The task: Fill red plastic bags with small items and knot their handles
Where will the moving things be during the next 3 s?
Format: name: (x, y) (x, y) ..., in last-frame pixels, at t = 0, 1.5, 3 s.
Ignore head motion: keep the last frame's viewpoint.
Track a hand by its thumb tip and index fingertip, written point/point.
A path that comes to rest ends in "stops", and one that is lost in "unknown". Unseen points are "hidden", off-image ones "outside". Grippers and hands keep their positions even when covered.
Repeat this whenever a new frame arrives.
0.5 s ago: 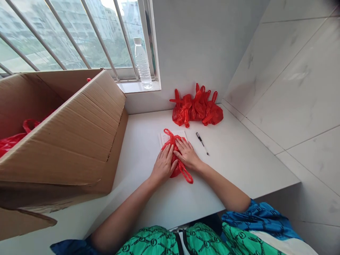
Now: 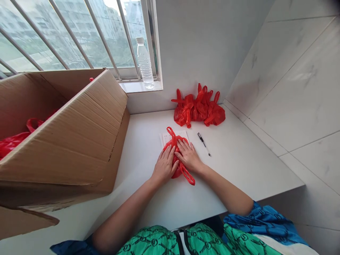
left hand: (178, 161)/(176, 147) (172, 145)/(170, 147) (174, 151)/(174, 151)

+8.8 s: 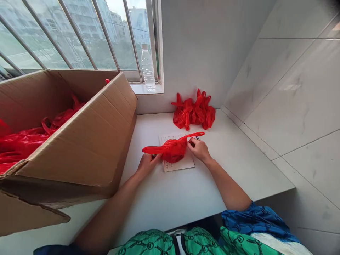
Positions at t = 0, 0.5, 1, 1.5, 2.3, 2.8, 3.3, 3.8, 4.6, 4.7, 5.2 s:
knotted red plastic bag: (174, 149) (171, 148) (169, 149) (175, 152) (176, 149) (177, 151) (175, 152) (175, 156) (177, 157) stops
left hand: (161, 153)/(161, 156) (158, 151)/(159, 149) (160, 151)/(160, 146) (172, 164)/(176, 154) (167, 155)/(168, 149) (164, 153)/(164, 158) (167, 154)/(167, 151) (166, 155)/(165, 151) (168, 158)/(167, 154) (167, 155)/(168, 152) (166, 154)/(163, 153)
right hand: (188, 144)/(190, 148) (183, 146)/(189, 151) (178, 152)/(177, 145) (177, 149)/(176, 144) (180, 148)/(179, 143) (179, 149)/(178, 144) (184, 143)/(176, 148) (178, 151)/(178, 149) (183, 152)/(179, 148) (181, 150)/(179, 145) (179, 150)/(178, 146)

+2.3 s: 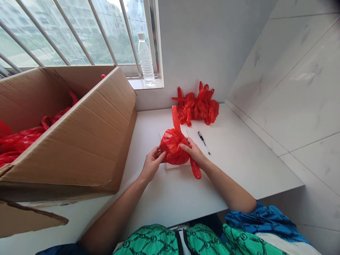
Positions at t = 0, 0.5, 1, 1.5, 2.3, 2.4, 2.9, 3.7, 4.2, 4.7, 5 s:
knotted red plastic bag: (175, 147) (176, 149) (174, 150) (175, 154) (177, 155) (178, 155) (177, 158) (174, 161) (173, 162) (173, 162) (174, 159)
left hand: (167, 152)/(168, 147) (164, 150)/(164, 155) (166, 152)/(167, 148) (166, 152)/(165, 148) (168, 155)/(167, 151) (167, 152)/(168, 149) (166, 151)/(163, 150) (169, 159)/(170, 145) (169, 160)/(170, 146) (170, 159)/(170, 146) (161, 152)/(157, 161)
right hand: (180, 146)/(179, 140) (179, 146)/(178, 141) (184, 140)/(176, 146) (178, 149)/(178, 146) (184, 149)/(180, 145) (182, 147)/(179, 142) (180, 147)/(178, 143) (169, 160)/(169, 146) (169, 160)/(168, 147) (169, 159)/(168, 147) (180, 147)/(179, 143)

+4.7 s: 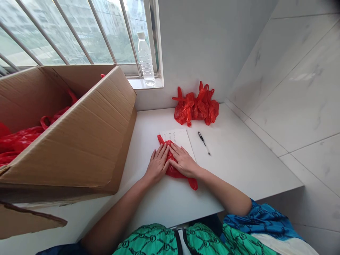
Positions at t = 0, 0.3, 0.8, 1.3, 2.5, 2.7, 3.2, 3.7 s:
knotted red plastic bag: (173, 162) (173, 159) (174, 150) (175, 152) (174, 155) (174, 155) (174, 153) (180, 151)
left hand: (169, 159)/(170, 146) (161, 153)/(157, 162) (157, 149)/(157, 144) (164, 156)/(164, 152) (174, 166)/(174, 149) (174, 166)/(174, 148) (173, 163)/(173, 149) (181, 149)/(173, 149)
right hand: (169, 159)/(168, 147) (180, 148)/(179, 143) (183, 146)/(181, 143) (183, 158)/(182, 155) unknown

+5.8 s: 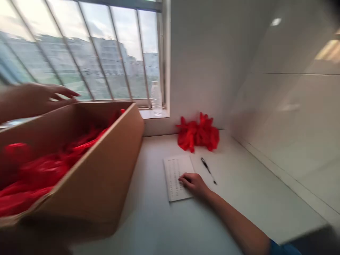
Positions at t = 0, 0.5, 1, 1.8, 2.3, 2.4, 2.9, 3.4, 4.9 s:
knotted red plastic bag: (214, 138) (217, 135) (226, 138) (188, 176) (185, 171) (185, 171) (184, 174) (186, 177) (186, 180)
right hand: (181, 180)/(180, 184) (209, 141)/(209, 140) (234, 132)/(229, 133) (203, 166)/(210, 180) (199, 169)/(194, 166) (195, 172)/(192, 169) (198, 172)/(195, 168) (194, 167)/(194, 170) (184, 175)/(184, 164)

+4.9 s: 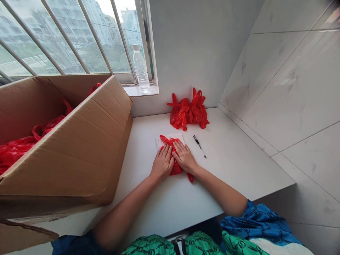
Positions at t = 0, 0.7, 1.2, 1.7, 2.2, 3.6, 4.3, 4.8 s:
knotted red plastic bag: (174, 157) (174, 157) (174, 157) (174, 158) (175, 158) (171, 152) (173, 148) (172, 155)
left hand: (173, 157)/(172, 147) (173, 157)/(172, 147) (173, 157)/(172, 147) (173, 157)/(172, 147) (172, 157)/(173, 147) (159, 151)/(159, 151) (169, 160)/(169, 159) (163, 156)/(167, 155)

